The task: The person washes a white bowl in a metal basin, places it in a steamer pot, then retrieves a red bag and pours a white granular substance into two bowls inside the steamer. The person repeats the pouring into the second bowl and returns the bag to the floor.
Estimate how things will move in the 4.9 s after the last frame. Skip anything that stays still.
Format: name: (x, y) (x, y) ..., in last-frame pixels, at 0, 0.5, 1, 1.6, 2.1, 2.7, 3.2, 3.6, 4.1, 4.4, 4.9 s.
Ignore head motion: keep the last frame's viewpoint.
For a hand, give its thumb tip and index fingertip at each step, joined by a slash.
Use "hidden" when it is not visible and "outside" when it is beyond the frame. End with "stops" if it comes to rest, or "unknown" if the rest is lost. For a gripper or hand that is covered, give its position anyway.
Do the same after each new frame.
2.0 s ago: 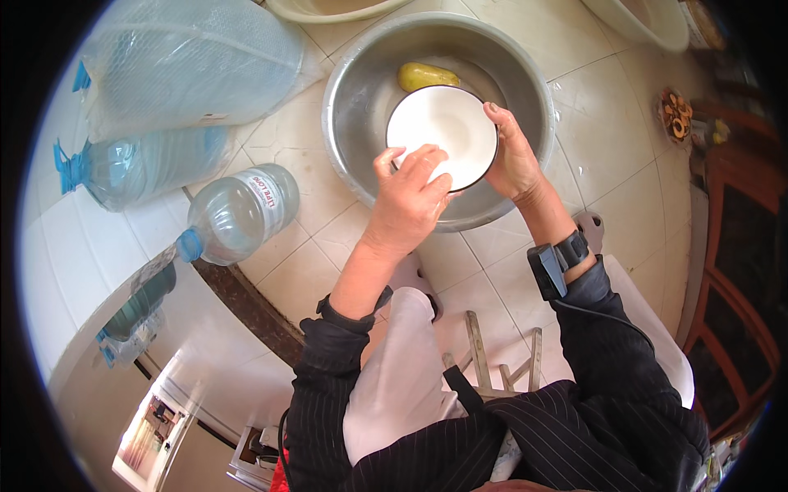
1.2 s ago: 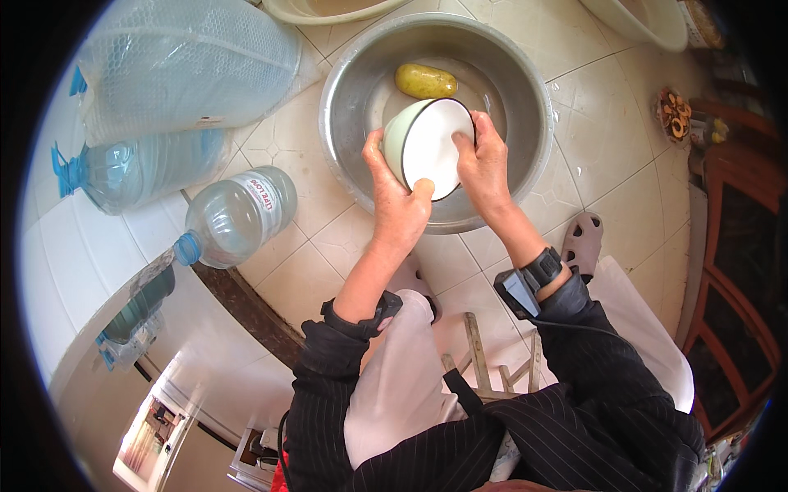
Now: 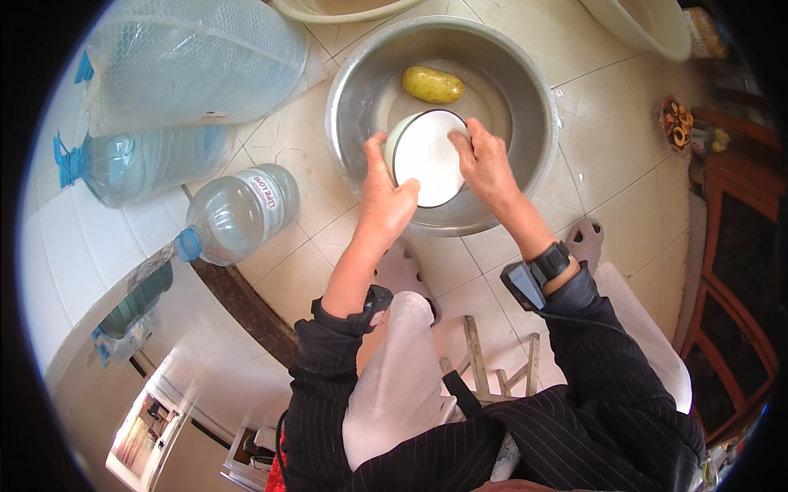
white enamel bowl with dark rim: (427, 157) (409, 151) (415, 149) (414, 152) (414, 153) (417, 142) (422, 149) (430, 165) (425, 150) (450, 169) (437, 179)
left hand: (408, 181)/(385, 134) (410, 160)/(375, 147) (408, 147)/(386, 142) (405, 158)/(380, 139) (393, 147)/(373, 133) (395, 152)/(375, 129) (393, 139)/(389, 134) (388, 153)/(414, 149) (420, 172)/(425, 154) (433, 198)/(446, 170) (404, 165)/(423, 157)
right hand: (446, 133)/(460, 144) (492, 116)/(474, 118) (437, 186)/(429, 177) (427, 190)/(417, 175) (427, 203)/(417, 189) (417, 197)/(412, 186) (439, 154)/(425, 158) (468, 114)/(459, 131) (405, 174)/(393, 159) (439, 113)/(420, 134) (429, 131)/(435, 149)

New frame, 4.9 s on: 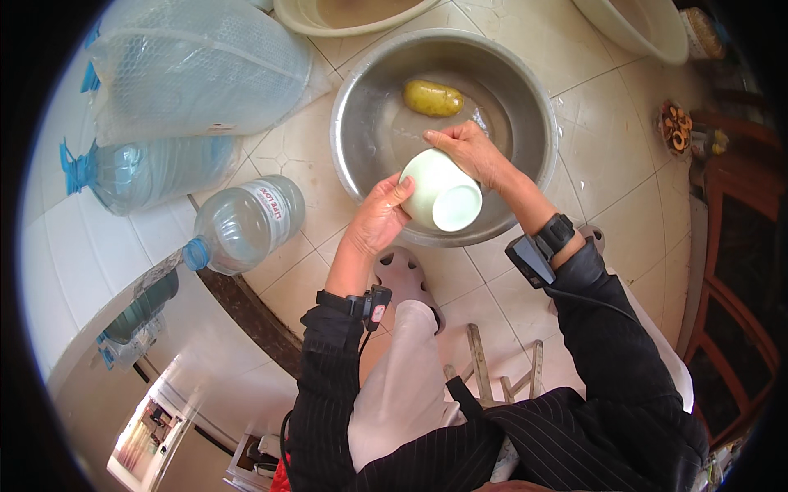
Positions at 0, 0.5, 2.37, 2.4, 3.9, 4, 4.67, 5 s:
white enamel bowl with dark rim: (440, 191) (411, 171) (452, 175) (454, 174) (447, 172) (438, 161) (406, 161) (405, 156)
left hand: (407, 177)/(426, 169) (384, 167)/(400, 157) (420, 189)/(440, 187) (419, 189)/(440, 188) (403, 174)/(426, 171) (387, 164)/(414, 155) (372, 165)/(393, 153) (381, 160)/(401, 150)
right hand: (432, 143)/(437, 160) (444, 167)/(426, 155) (461, 134)/(440, 139) (463, 134)/(444, 138) (452, 121)/(424, 135) (465, 124)/(434, 126) (496, 138)/(485, 138) (418, 181)/(413, 155)

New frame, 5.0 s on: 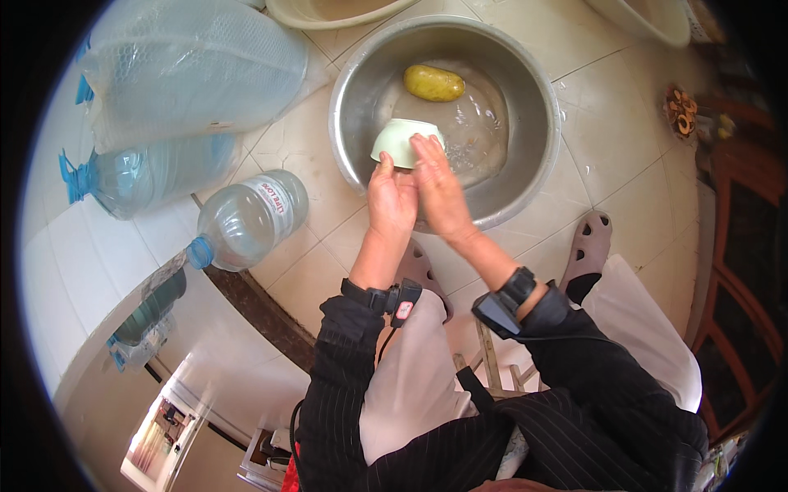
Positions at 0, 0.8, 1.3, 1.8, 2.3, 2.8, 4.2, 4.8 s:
white enamel bowl with dark rim: (406, 144) (463, 153) (467, 170) (495, 132) (452, 151) (456, 134) (494, 121) (672, 185)
left hand: (383, 149)/(403, 139) (471, 200)/(468, 195) (450, 164)/(433, 132) (395, 155)/(383, 121) (391, 155)/(370, 126) (411, 152)/(390, 133) (422, 183)/(420, 142) (435, 242)/(414, 13)
right hand: (421, 169)/(415, 143) (480, 149)/(477, 135) (484, 151)/(467, 143) (486, 135)/(507, 101) (463, 159)/(460, 144) (472, 149)/(474, 113) (516, 135)/(510, 103) (630, 190)/(751, 138)

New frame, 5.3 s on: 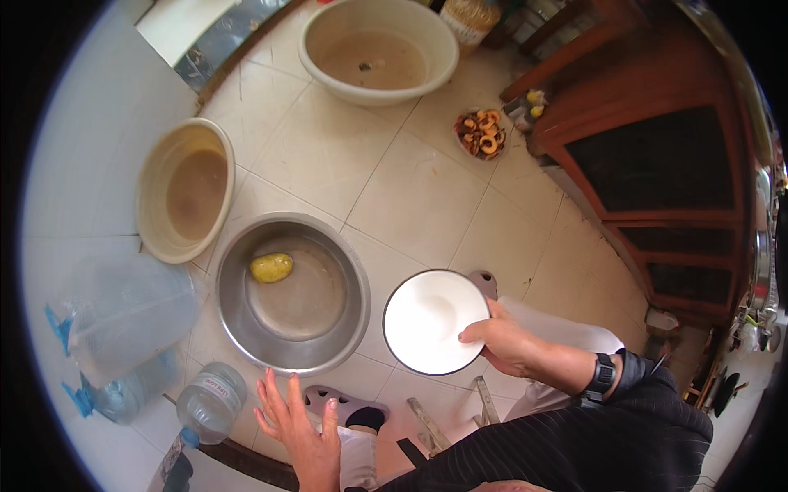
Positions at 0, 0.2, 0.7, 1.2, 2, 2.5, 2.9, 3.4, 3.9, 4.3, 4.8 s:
white enamel bowl with dark rim: (436, 321) (412, 271) (445, 293) (718, 289) hidden (769, 323) (759, 286) (749, 286) (757, 285) stops
left hand: (329, 408)/(293, 381) (316, 385)/(285, 361) (349, 376)/(324, 349) (406, 431)/(359, 351) unknown
right hand: (463, 339)/(444, 300) (443, 306)/(431, 267) (431, 329)/(426, 295) (601, 327)/(591, 278) (743, 356)/(736, 348) (747, 337)/(740, 335) (733, 293)/(726, 291) (724, 291)/(713, 293) (733, 295)/(718, 295) (765, 280)/(759, 278) unknown

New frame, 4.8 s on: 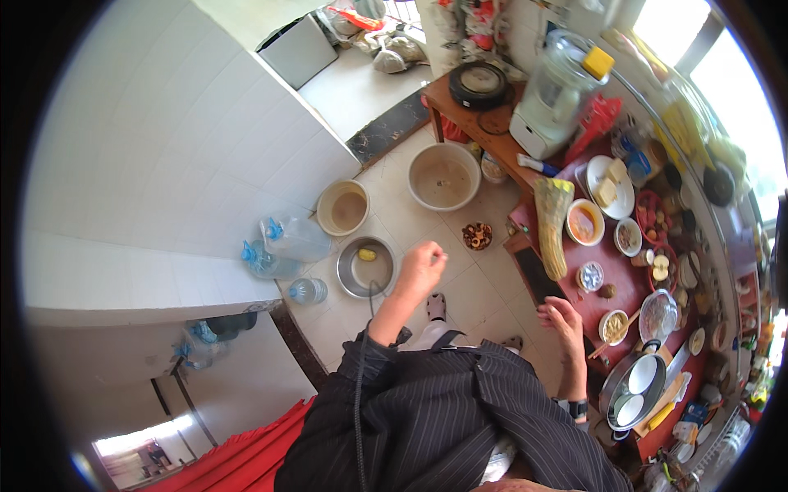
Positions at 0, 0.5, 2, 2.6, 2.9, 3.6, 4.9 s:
red plastic bag with handle: (358, 18) (358, 18) (358, 18) (358, 18) (355, 18) (373, 22) (330, 74)
left hand: (441, 264)/(439, 247) (378, 187)/(360, 147) (330, 24)/(329, 29) (306, 16)/(305, 17) (296, 25)/(295, 27) (299, 27)/(298, 30) outside
right hand: (551, 308)/(546, 300) (450, 188)/(453, 169) outside (339, 2)/(344, 3) (339, 12)/(346, 10) (356, 7)/(362, 8) (302, 35)/(300, 38)

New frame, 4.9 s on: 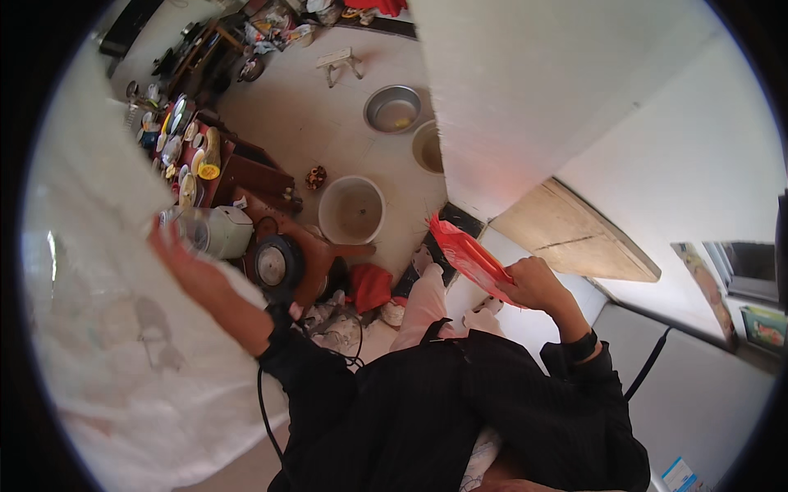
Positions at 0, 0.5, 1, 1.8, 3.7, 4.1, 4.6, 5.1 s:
red plastic bag with handle: (470, 258) (353, 156) (281, 82) (241, 36) (203, 43) (206, 41) (214, 49) (204, 52)
small blue clip: hidden (369, 168) (278, 79) (232, 42) (190, 58) (192, 55) (174, 108) (208, 185)
white door curtain with printed pattern: (117, 320) (157, 440) hidden hidden (112, 93) (112, 93) (112, 93) hidden
left hand: (164, 226)/(152, 215) (98, 343)/(87, 369) (111, 283)/(99, 304) (239, 53)/(229, 54) (190, 57)/(187, 62) (194, 54)/(191, 58) (176, 105)/(174, 110) (209, 178)/(208, 187)
right hand: (501, 284)/(513, 284) (351, 155)/(365, 157) (269, 72)/(276, 77) (229, 35)/(233, 39) (201, 34)/(207, 31) (206, 29)/(210, 30) (208, 33)/(209, 35) (200, 38)/(201, 39)

